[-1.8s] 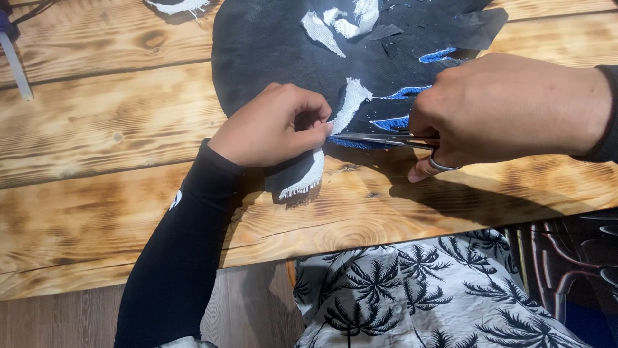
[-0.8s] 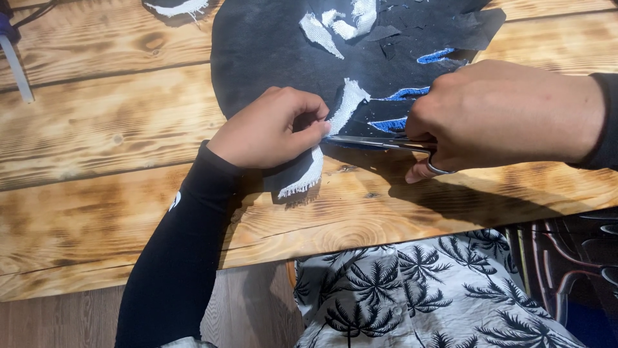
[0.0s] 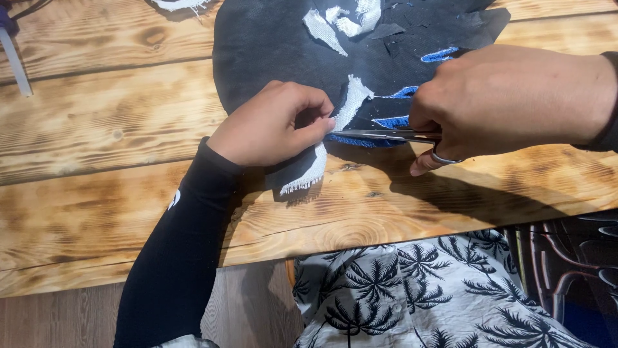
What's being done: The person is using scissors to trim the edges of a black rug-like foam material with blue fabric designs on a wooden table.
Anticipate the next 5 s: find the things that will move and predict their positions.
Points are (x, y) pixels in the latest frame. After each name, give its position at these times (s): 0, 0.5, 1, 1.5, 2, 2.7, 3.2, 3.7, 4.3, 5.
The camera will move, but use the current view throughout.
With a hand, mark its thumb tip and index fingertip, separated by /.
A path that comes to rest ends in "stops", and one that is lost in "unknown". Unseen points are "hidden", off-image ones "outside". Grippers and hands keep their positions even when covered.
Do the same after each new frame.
metal scissors: (398, 135) (395, 137) (388, 143) (386, 151) (392, 136) (387, 153) (388, 151) (386, 150) (388, 160) (391, 161)
black-backed blue tufted rug: (350, 61) (348, 62) (351, 64) (349, 59) (343, 55) (342, 53) (339, 51) (339, 53) stops
left hand: (332, 122)/(325, 121) (331, 124)/(323, 125) (319, 130)/(323, 118) (280, 183)/(308, 139) (301, 128)/(302, 122) (319, 136)/(316, 133) (320, 131)/(307, 131) (320, 126)/(298, 121) (323, 122)/(306, 102) (324, 122)/(311, 106)
right hand: (422, 177)/(459, 142) (423, 173)/(444, 141) (413, 177)/(427, 145) (400, 193)/(419, 161) (403, 185)/(430, 173) (398, 198)/(412, 168) (400, 195)/(428, 179) (400, 184)/(426, 164) (411, 185)/(432, 164) (406, 192)/(429, 167)

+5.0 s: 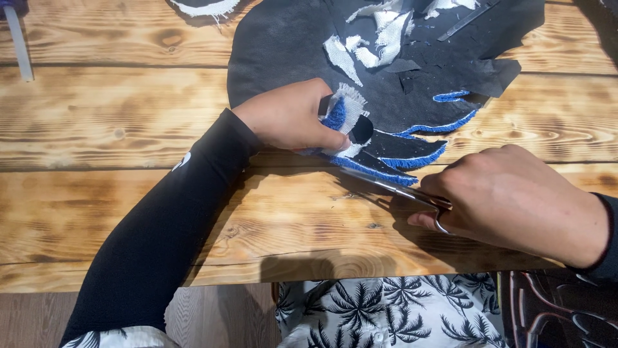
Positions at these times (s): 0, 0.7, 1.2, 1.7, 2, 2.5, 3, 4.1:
right hand: (419, 226)/(443, 202) (415, 221)/(451, 206) (411, 223)/(450, 209) (416, 229)/(450, 210) (408, 230)/(436, 208) (414, 229)/(454, 213) (410, 227)/(443, 210) (416, 230)/(448, 222)

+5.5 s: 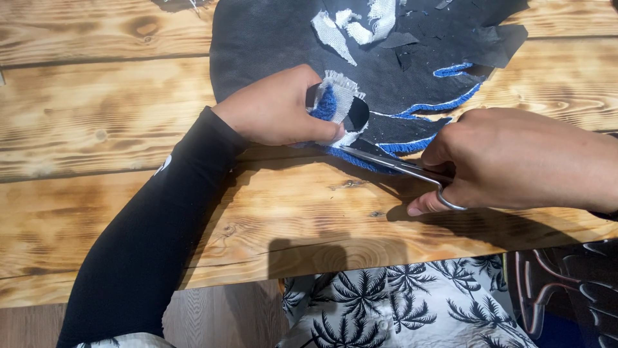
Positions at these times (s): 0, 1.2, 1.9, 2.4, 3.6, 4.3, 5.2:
metal scissors: (408, 169) (417, 157) (419, 158) (416, 156) (415, 153) stops
left hand: (340, 133)/(322, 118) (348, 130)/(324, 114) (346, 129)/(323, 103) (349, 130)/(328, 103) (349, 129)/(328, 107) (351, 125)/(326, 98) (352, 125)/(331, 93)
right hand: (416, 220)/(434, 188) (434, 202)/(472, 177) (437, 209)/(480, 191) (430, 197)/(475, 171) (429, 195)/(466, 169) (430, 197)/(479, 169) (430, 191)/(478, 164)

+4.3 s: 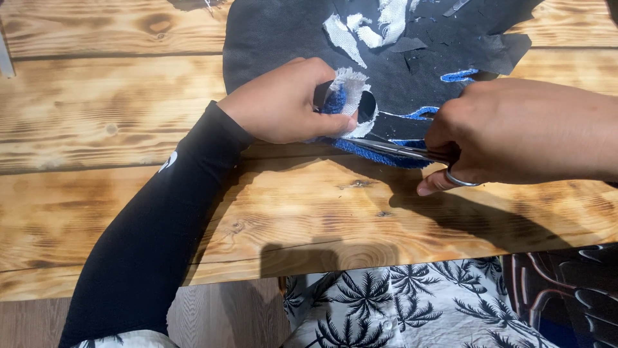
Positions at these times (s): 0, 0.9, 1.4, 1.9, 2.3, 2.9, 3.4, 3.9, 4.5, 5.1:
metal scissors: (411, 154) (412, 151) (411, 150) (406, 147) (417, 134) (416, 137) (418, 141) (413, 140) (419, 148) (417, 150)
left hand: (352, 126)/(328, 101) (353, 126)/(333, 96) (354, 120)/(332, 96) (352, 127)/(330, 105) (327, 119)/(304, 82) (331, 112)/(313, 100) (328, 114)/(312, 103) (332, 113)/(312, 95) (331, 115)/(310, 89) (331, 115)/(308, 86)
right hand: (428, 196)/(474, 169) (427, 190)/(473, 165) (425, 198)/(468, 169) (420, 191)/(451, 159) (439, 176)/(468, 162) (438, 181)/(468, 164) (438, 189)/(474, 171) (429, 188)/(473, 162) (443, 195)/(503, 169) (428, 200)/(484, 177)

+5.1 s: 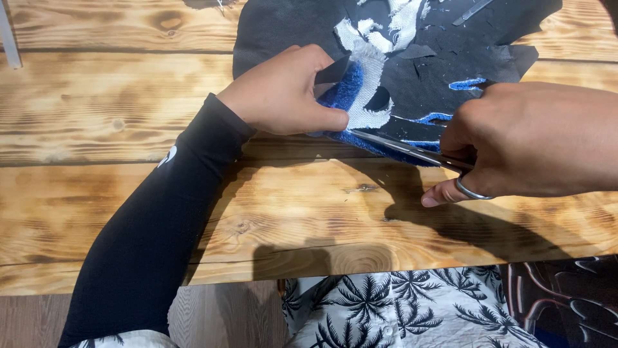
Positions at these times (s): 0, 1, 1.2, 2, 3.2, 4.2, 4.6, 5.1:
left hand: (340, 117)/(317, 87) (338, 119)/(318, 95) (339, 118)/(317, 98) (340, 120)/(320, 101) (342, 121)/(319, 93) (339, 123)/(321, 102) (339, 123)/(324, 106) (342, 122)/(331, 105)
right hand: (434, 205)/(491, 184) (429, 204)/(497, 180) (429, 202)/(488, 175) (430, 206)/(487, 184) (428, 205)/(489, 180) (426, 209)/(473, 184) (430, 192)/(456, 173) (431, 210)/(486, 186)

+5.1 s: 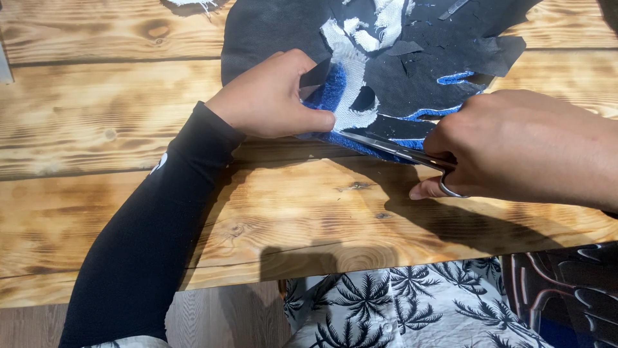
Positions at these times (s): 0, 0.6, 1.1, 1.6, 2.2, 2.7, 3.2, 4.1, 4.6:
right hand: (422, 203)/(477, 177) (425, 204)/(484, 179) (416, 196)/(460, 165) (429, 199)/(479, 170) (419, 205)/(470, 179) (415, 202)/(464, 172) (416, 205)/(452, 183) (414, 193)/(452, 169) (412, 205)/(458, 178)

